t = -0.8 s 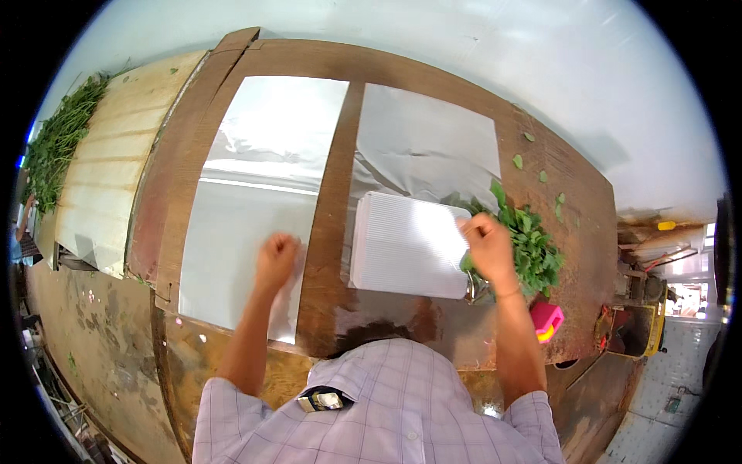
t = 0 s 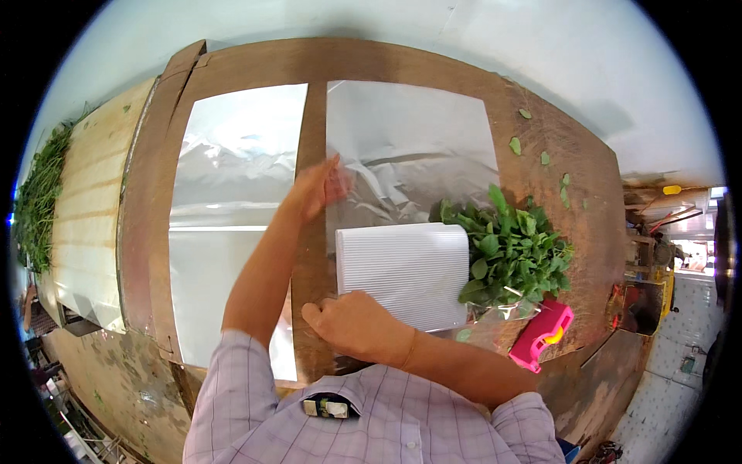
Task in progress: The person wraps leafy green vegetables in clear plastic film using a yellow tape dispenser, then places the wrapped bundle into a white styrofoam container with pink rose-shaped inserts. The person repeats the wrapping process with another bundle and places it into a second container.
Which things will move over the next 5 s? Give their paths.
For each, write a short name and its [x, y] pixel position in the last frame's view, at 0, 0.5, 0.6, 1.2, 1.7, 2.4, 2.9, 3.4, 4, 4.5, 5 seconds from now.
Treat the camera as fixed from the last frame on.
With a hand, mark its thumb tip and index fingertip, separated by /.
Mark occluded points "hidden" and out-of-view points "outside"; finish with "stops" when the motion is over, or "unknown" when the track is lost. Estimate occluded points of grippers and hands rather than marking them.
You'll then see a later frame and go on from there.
clear plastic film sheet: [408, 209] [412, 159] [414, 150] [442, 341] [449, 310] [460, 296] [457, 291] [442, 281] [444, 274] stops
left hand: [332, 156]/[343, 169] [372, 70]/[372, 69] [385, 75]/[386, 71] [350, 378]/[357, 370] [393, 347]/[405, 326] [380, 336]/[395, 326] [383, 337]/[394, 324] [386, 341]/[398, 325] [379, 334]/[387, 318] [517, 361]/[538, 355] [537, 324]/[556, 315]
right hand: [315, 329]/[324, 317] [421, 335]/[420, 325] [422, 334]/[422, 323] [499, 344]/[503, 345] [468, 344]/[471, 339] [548, 343]/[541, 341] [515, 368]/[507, 369] [423, 314]/[420, 319] [478, 306]/[480, 313] [536, 347]/[532, 344] [540, 351]/[540, 347]

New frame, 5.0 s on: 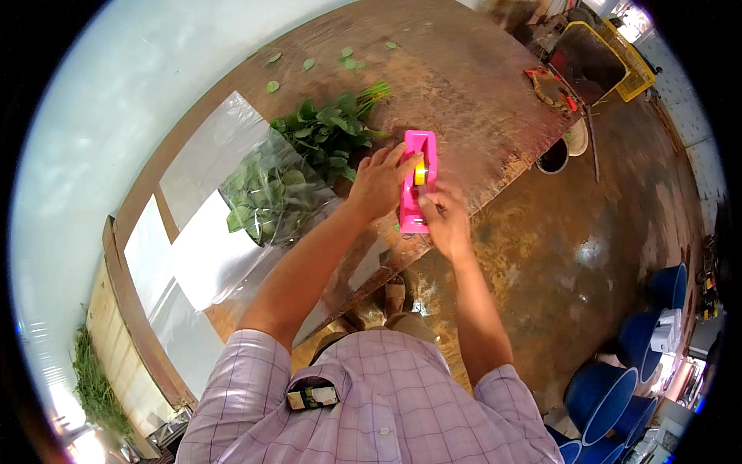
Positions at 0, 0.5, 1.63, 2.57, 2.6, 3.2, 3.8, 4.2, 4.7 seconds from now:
clear plastic film sheet: [249, 220] [249, 220] [249, 220] [253, 220] [251, 220] [237, 230] [236, 229] [245, 229] [255, 232]
pink tape dispenser with yellow core: [417, 180] [419, 180] [404, 192] stops
strip of clear tape: hidden [426, 266] hidden [247, 292] [244, 287] [252, 279] [271, 281] [263, 275] hidden
left hand: [401, 182]/[414, 154] [424, 236]/[424, 236] [313, 242]/[311, 241] [218, 294]/[217, 291] [214, 293]/[215, 291] [200, 292]/[205, 292] [200, 290]/[204, 290] [206, 296]/[208, 295] [218, 322]/[217, 320]
right hand: [427, 203]/[429, 200] [418, 312]/[417, 319] [349, 313]/[355, 319] [246, 294]/[258, 306] [243, 290]/[255, 302] [258, 275]/[261, 282] [267, 282]/[271, 280] [263, 281]/[266, 275] [304, 220]/[273, 210]

